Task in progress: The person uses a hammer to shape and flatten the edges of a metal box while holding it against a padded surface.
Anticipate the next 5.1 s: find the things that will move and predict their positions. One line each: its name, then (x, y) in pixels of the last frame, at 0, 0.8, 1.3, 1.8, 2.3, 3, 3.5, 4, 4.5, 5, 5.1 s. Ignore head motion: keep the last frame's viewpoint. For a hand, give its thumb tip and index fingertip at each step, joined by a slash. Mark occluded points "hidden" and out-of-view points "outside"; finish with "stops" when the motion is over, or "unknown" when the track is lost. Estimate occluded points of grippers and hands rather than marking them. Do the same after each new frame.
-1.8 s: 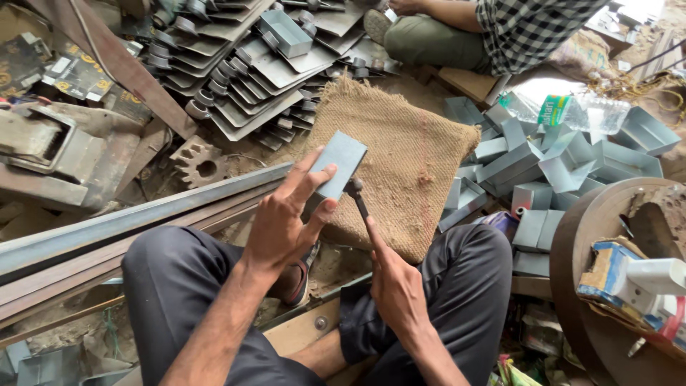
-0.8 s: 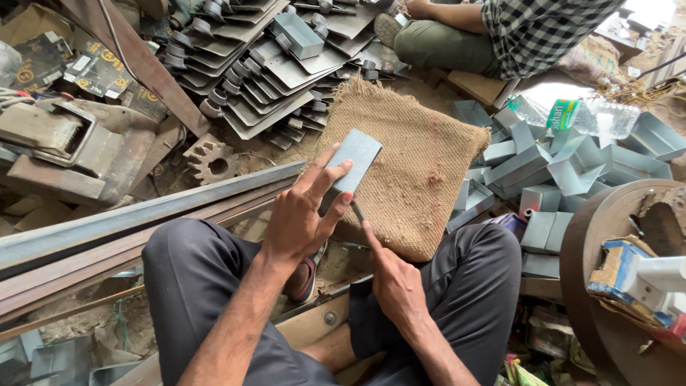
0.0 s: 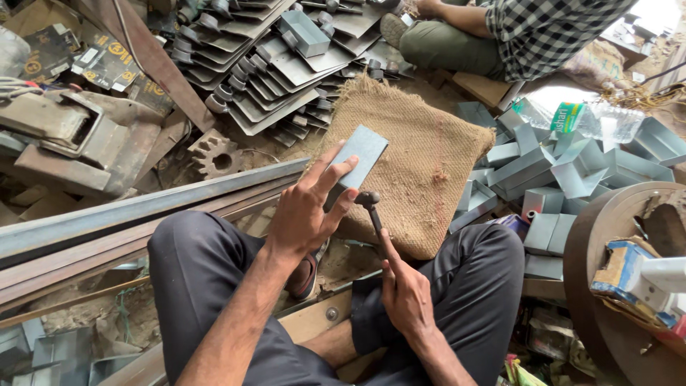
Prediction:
open rectangular sheet-metal box: (358, 159) (325, 189) (332, 179) (344, 177) (346, 173) (344, 175) (344, 174) (342, 172) (339, 186) (365, 193) (372, 182)
ball-peen hammer: (376, 222) (413, 216) (430, 217) (421, 215) (454, 174) (455, 160) (467, 171) (488, 169) (463, 226) (448, 232) (447, 234)
left hand: (357, 190)/(355, 158) (309, 171)/(262, 171) (318, 169)/(286, 167) (354, 190)/(346, 148) (368, 194)/(357, 163) (373, 197)/(354, 170) (375, 196)/(355, 169) (376, 197)/(353, 169) (365, 194)/(371, 164) (364, 227)/(364, 165) (379, 216)/(363, 153)
right hand: (385, 263)/(386, 228) (410, 249)/(415, 225) (423, 248)/(427, 226) (414, 249)/(425, 222) (452, 217)/(468, 176) (442, 207)/(463, 167) (444, 210)/(466, 173) (464, 216)/(499, 179) (458, 264)/(473, 227) (448, 267)/(459, 232) (448, 269)/(457, 235)

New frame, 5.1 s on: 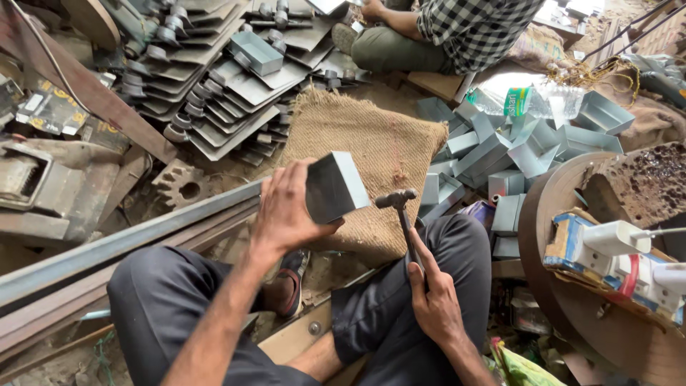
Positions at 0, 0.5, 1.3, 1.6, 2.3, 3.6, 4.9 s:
open rectangular sheet-metal box: (327, 191) (310, 172) (314, 174) (313, 173) (316, 178) (329, 175) (340, 174)
ball-peen hammer: (406, 229) (391, 232) (392, 190) (495, 167) (360, 200) (407, 201) (375, 155)
left hand: (339, 222)/(314, 164) (337, 201)/(284, 163) (340, 202)/(290, 163) (339, 200)/(289, 164) (340, 203)/(289, 165) (350, 207)/(300, 169) (358, 211)/(309, 170)
right hand: (412, 263)/(416, 229) (398, 265)/(399, 230) (407, 244)/(405, 191) (465, 231)/(508, 194) (393, 242)/(381, 211) (413, 266)/(414, 218) (378, 224)/(372, 175)

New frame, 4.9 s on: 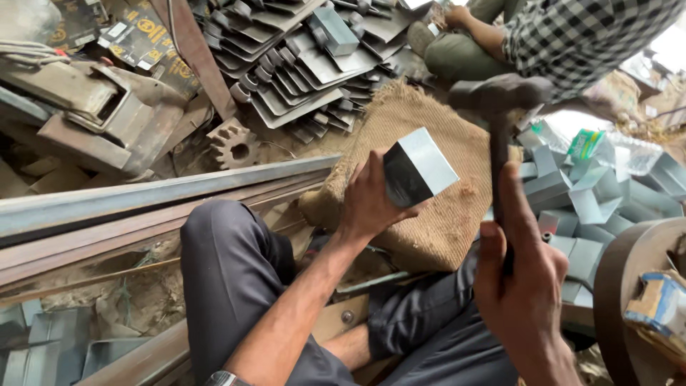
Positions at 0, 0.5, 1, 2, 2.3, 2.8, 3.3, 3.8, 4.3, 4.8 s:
open rectangular sheet-metal box: (417, 169) (415, 170) (412, 169) (411, 170) (389, 180) (385, 188) stops
ball-peen hammer: (501, 161) (441, 196) (474, 210) (493, 208) (488, 225) (483, 226) (465, 218) (520, 223) (502, 233) (465, 235)
left hand: (426, 212)/(385, 159) (427, 207)/(385, 159) (423, 212)/(384, 156) (411, 204)/(400, 148) (426, 238)/(409, 171) (434, 217)/(410, 171) (432, 217)/(407, 170) (432, 220)/(409, 172) (434, 215)/(407, 170) (431, 214)/(407, 172)
right hand: (480, 233)/(496, 181) (461, 251)/(474, 200) (476, 261)/(485, 214) (485, 247)/(501, 204) (483, 265)/(503, 226) (479, 268)/(493, 229) (468, 260)/(491, 227) (500, 266)/(530, 233) (486, 285)/(504, 245) (465, 287)/(477, 245)

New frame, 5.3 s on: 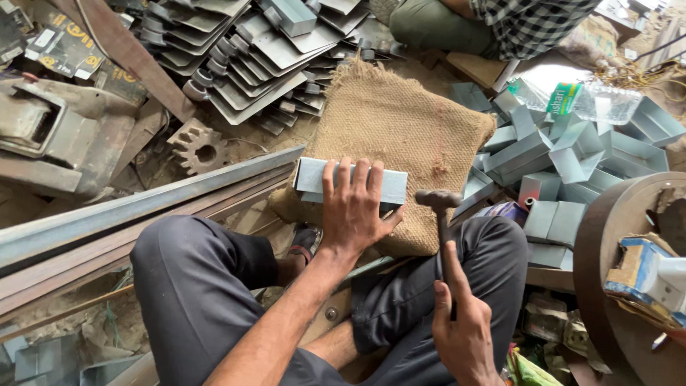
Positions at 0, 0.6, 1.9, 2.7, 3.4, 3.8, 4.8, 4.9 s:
open rectangular sheet-metal box: (350, 184) (349, 183) (369, 187) (338, 175) (354, 172) (360, 170) (352, 181) (361, 183)
ball-peen hammer: (444, 236) (457, 202) (418, 229) (417, 229) (406, 203) (466, 223) (466, 249) (462, 248)
left hand: (406, 208)/(375, 163) (403, 206)/(373, 163) (336, 183)/(333, 163) (309, 182)/(311, 157) (327, 180)/(321, 156) (333, 178)/(324, 152) (336, 173)/(325, 195) (341, 182)/(331, 182)
right hand: (436, 282)/(448, 240) (444, 255)/(458, 211) (419, 274)/(425, 233) (419, 276)/(425, 235) (413, 263)/(433, 214) (450, 280)/(477, 238) (455, 286)/(469, 258) (449, 286)/(463, 256)

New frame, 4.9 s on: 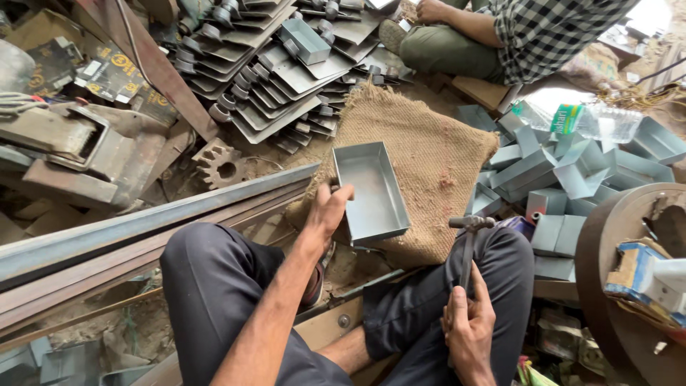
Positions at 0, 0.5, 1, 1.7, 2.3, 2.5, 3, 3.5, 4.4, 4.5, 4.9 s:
open rectangular sheet-metal box: (371, 193) (379, 202) (367, 200) (379, 221) (392, 242) (409, 216) (425, 195) (352, 196) (345, 195) (349, 194) (362, 170)
ball-peen hammer: (467, 253) (460, 254) (458, 253) (475, 229) (451, 199) (484, 183) (488, 193) (442, 238) (432, 249) (437, 241) (438, 242)
left hand: (352, 191)/(342, 192) (359, 186)/(337, 170) (346, 179)/(363, 188) (364, 190)/(368, 194) (363, 187)/(371, 205) (353, 175)/(372, 183) (446, 238)/(395, 157) (373, 226)/(357, 152) (370, 224)/(354, 154) (372, 224)/(357, 154) (389, 205)/(326, 146)
right hand: (456, 289)/(469, 261) (447, 289)/(463, 262) (447, 289)/(461, 261) (440, 279)/(470, 238) (424, 261)/(454, 203) (444, 233)/(474, 183) (464, 206)/(473, 185) (443, 277)/(452, 247) (432, 283)/(442, 246) (428, 278)/(440, 244) (428, 279)/(448, 244)

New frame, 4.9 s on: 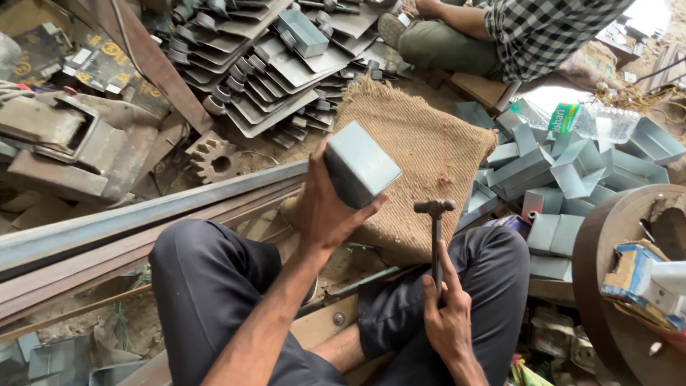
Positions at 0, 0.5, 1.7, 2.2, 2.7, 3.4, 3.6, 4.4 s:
open rectangular sheet-metal box: (360, 165) (378, 160) (381, 160) (363, 187) (355, 218) (356, 206) (385, 181) (367, 183)
ball-peen hammer: (436, 239) (456, 231) (549, 177) (473, 248) (464, 233) (459, 224) (488, 237) (461, 167)
left hand: (387, 201)/(324, 141) (401, 196)/(344, 139) (403, 195)/(348, 139) (325, 170)/(365, 168) (341, 190)/(342, 192) (345, 181)/(343, 180) (353, 164)/(363, 154) (338, 179)/(343, 160)
right hand: (426, 277)/(446, 242) (458, 290)/(468, 246) (518, 235)/(550, 184) (468, 288)/(483, 248) (463, 279)/(474, 236) (465, 276)/(467, 228) (489, 282)/(500, 236) (465, 224)/(497, 164)

